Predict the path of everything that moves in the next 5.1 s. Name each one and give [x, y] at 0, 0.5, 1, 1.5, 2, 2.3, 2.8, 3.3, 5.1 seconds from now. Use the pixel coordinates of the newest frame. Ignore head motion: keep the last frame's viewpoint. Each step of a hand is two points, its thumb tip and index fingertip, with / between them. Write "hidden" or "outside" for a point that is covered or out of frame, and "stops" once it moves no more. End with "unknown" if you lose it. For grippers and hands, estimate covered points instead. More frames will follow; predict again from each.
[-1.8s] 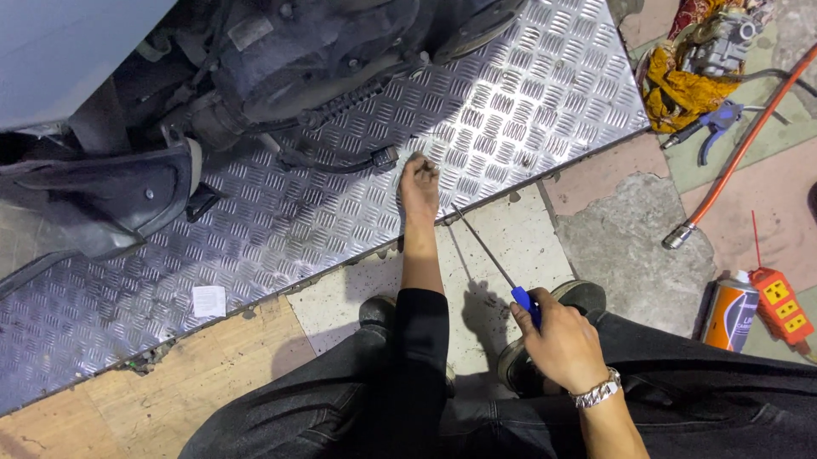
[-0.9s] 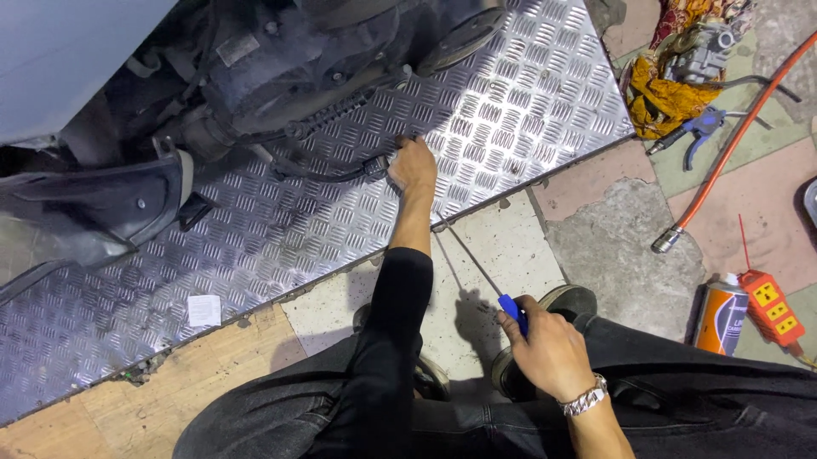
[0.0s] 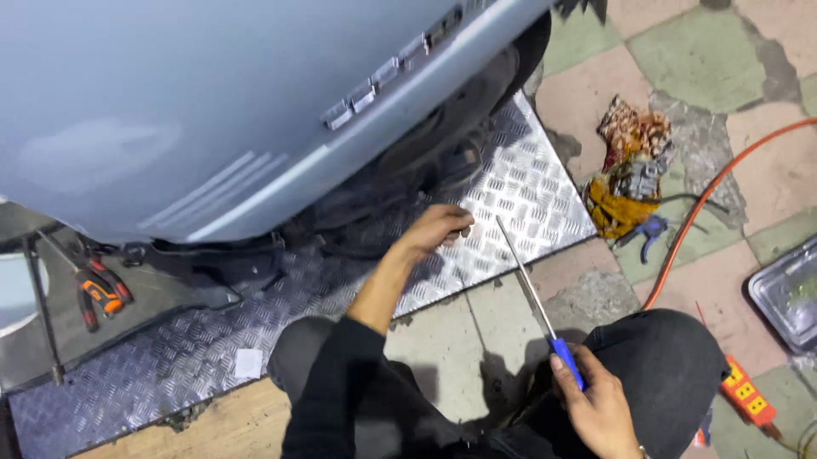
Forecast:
blue-handled screwdriver: [549, 328] [555, 304] [550, 303] [541, 297] [528, 235] [520, 217] [522, 206] [533, 205] [527, 209]
small dark screw: hidden hidden [481, 173] [470, 157] [447, 102] [447, 96] [450, 91] [454, 93] hidden
left hand: [468, 219]/[472, 222] [471, 172]/[483, 167] [467, 166]/[481, 165] [459, 154]/[478, 155] [471, 149]/[486, 137] [474, 143]/[492, 138] [486, 146]/[488, 158] [497, 156]/[511, 157] [494, 145]/[502, 165]
right hand: [555, 365]/[556, 357] [565, 342]/[565, 323] [558, 341]/[561, 324] [565, 324]/[537, 328] [536, 270]/[537, 259] [529, 244]/[529, 235] [536, 261]/[566, 217] [611, 249]/[560, 241] [583, 250]/[548, 243]

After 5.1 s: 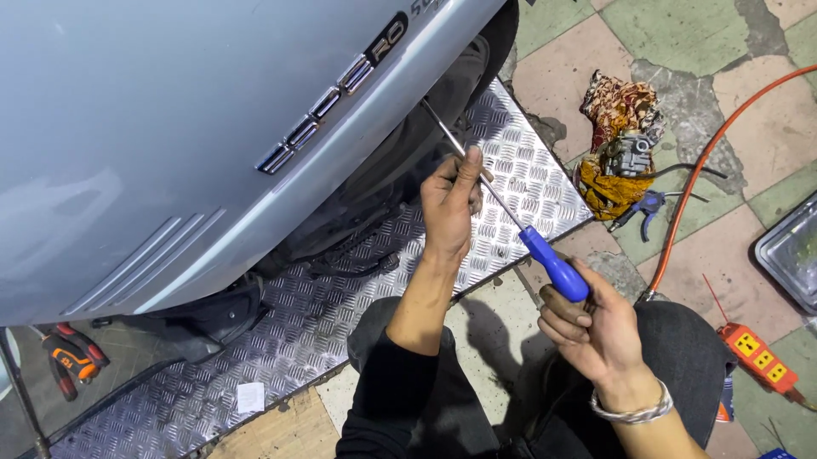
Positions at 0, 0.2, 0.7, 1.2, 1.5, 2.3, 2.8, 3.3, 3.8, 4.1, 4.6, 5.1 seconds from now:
blue-handled screwdriver: [517, 223] [519, 224] [521, 222] [524, 223] [523, 221] [560, 275] [550, 294] [549, 294] [553, 297] [533, 310] [495, 301] [528, 249]
small dark screw: hidden hidden hidden hidden hidden hidden [459, 187] [456, 188] [462, 187] [446, 197] [437, 186] hidden
left hand: [472, 158]/[483, 177] [472, 157]/[483, 178] [469, 154]/[479, 176] [472, 154]/[478, 179] [472, 149]/[481, 173] [477, 198]/[481, 191] [448, 176]/[460, 171] [446, 174]/[458, 168] [453, 175]/[467, 169] [434, 197]/[451, 188] [435, 197]/[446, 187] [471, 184]/[483, 180]
right hand: [582, 261]/[543, 257] [553, 280]/[571, 244] [544, 281]/[566, 247] [530, 270]/[560, 235] [531, 258]/[539, 234] [576, 310]/[576, 298] [569, 328]/[565, 314] [568, 328]/[565, 312] [585, 321]/[579, 335] [561, 337]/[542, 336] [512, 330]/[511, 316] [541, 274]/[549, 260]

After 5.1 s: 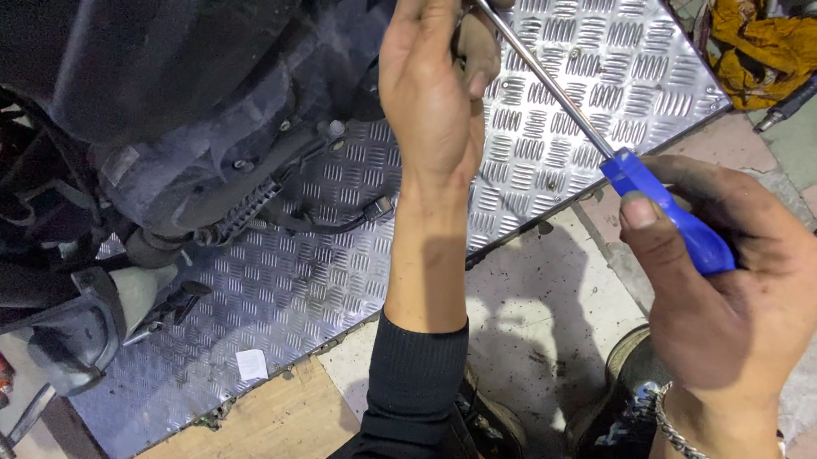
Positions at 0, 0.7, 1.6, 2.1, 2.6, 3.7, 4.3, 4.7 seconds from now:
blue-handled screwdriver: [603, 148] [588, 137] [577, 125] [579, 121] [576, 122] [581, 124] [592, 121] [585, 123]
left hand: outside [448, 7]/outside [513, 53]/[535, 56] [513, 37]/[508, 73] [499, 24]/[506, 53] [483, 2]/[497, 51] outside/[498, 34] outside/[495, 29]
right hand: [631, 206]/[658, 169] [614, 181]/[626, 156] [731, 169]/[624, 175] [715, 191]/[639, 226] [694, 177]/[617, 206] [724, 167]/[629, 180] [674, 197]/[675, 150] [683, 181]/[640, 153]

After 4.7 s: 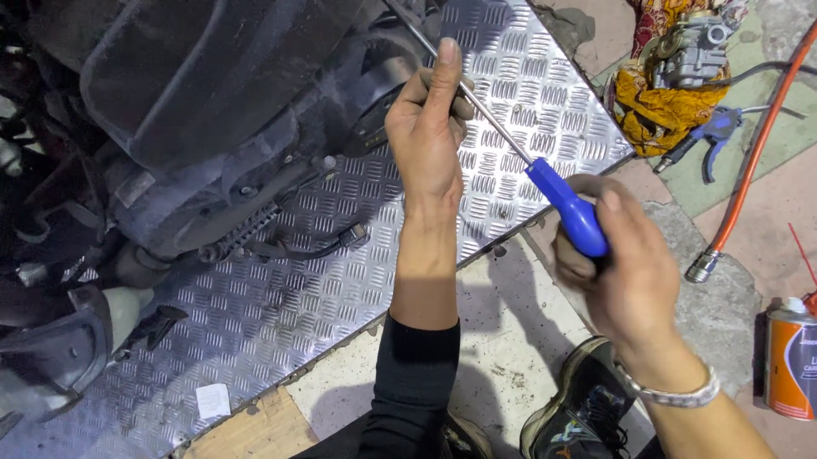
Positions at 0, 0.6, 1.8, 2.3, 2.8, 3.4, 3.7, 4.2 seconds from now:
blue-handled screwdriver: [526, 158] [517, 155] [540, 270] [541, 276] [541, 280] [510, 321] [467, 285] [432, 265]
small dark screw: hidden hidden [410, 173] [415, 174] [417, 178] [361, 139] hidden hidden
left hand: [445, 61]/[460, 89] [431, 82]/[467, 103] [395, 175]/[405, 164] [398, 174]/[407, 164] [404, 177]/[410, 166] [357, 161]/[375, 132] [360, 159]/[367, 125] [323, 165]/[331, 135]
right hand: [594, 200]/[565, 181] [537, 200]/[539, 166] [566, 309]/[562, 277] [568, 312]/[562, 285] [574, 310]/[558, 294] [544, 366]/[529, 332] [494, 329]/[486, 300] [459, 311]/[448, 280]

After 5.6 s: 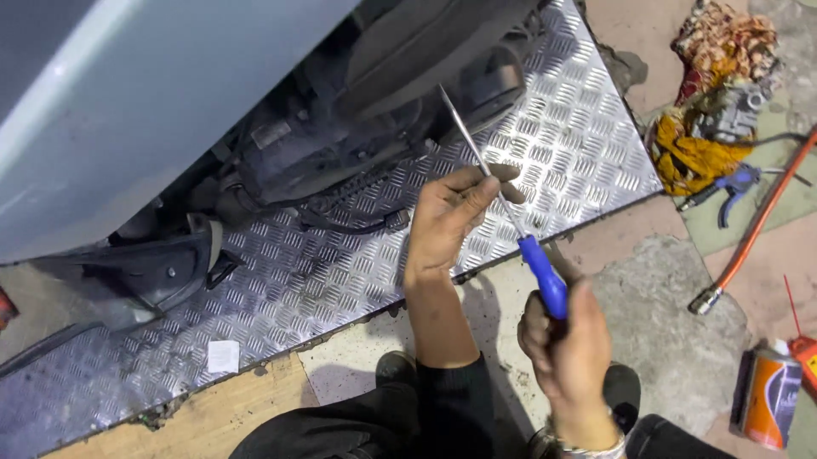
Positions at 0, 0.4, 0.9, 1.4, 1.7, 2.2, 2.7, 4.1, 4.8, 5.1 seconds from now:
blue-handled screwdriver: [520, 229] [510, 241] [510, 241] [507, 239] [497, 238] [495, 235] [498, 238] [556, 317] [534, 332] [524, 348]
small dark screw: hidden hidden hidden hidden hidden hidden hidden hidden [420, 169] [397, 181]
left hand: [497, 191]/[509, 175] [491, 190]/[486, 192] [490, 181]/[482, 186] [486, 169]/[477, 176] [474, 162]/[467, 174] [476, 149]/[466, 168] [475, 147]/[467, 168] [487, 175]/[492, 170] [394, 166]/[424, 164] [380, 178]/[405, 174]
right hand: [581, 279]/[552, 264] [523, 309]/[550, 292] [530, 304]/[534, 281] [550, 299]/[519, 278] [554, 299]/[524, 324] [523, 300]/[532, 266] [485, 288]/[521, 266] [557, 360]/[555, 335] [540, 376]/[542, 347] [545, 380]/[512, 367]

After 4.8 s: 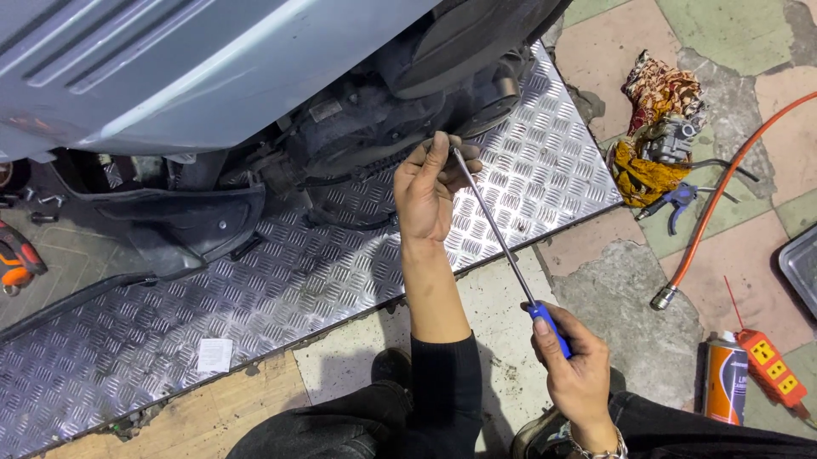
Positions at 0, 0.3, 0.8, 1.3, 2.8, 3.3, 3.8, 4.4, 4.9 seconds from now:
blue-handled screwdriver: [527, 293] [522, 303] [487, 245] [476, 221] [492, 208] [484, 207] [472, 211] [471, 201] [477, 194]
small dark screw: [453, 147] [438, 152] [403, 48] [391, 40] hidden hidden hidden hidden hidden
left hand: [435, 142]/[455, 145] [427, 148]/[442, 149] [419, 107]/[427, 86] [407, 99]/[425, 81] [459, 155]/[464, 142] [449, 141]/[456, 136] [437, 131]/[447, 129] [427, 119]/[438, 127] [425, 108]/[433, 121]
right hand: [536, 326]/[534, 307] [541, 325]/[512, 323] [488, 284]/[488, 267] [483, 258]/[486, 245] [570, 263]/[513, 294] [549, 260]/[492, 239] [534, 275]/[526, 236] [529, 272]/[520, 232] [507, 265]/[524, 230]

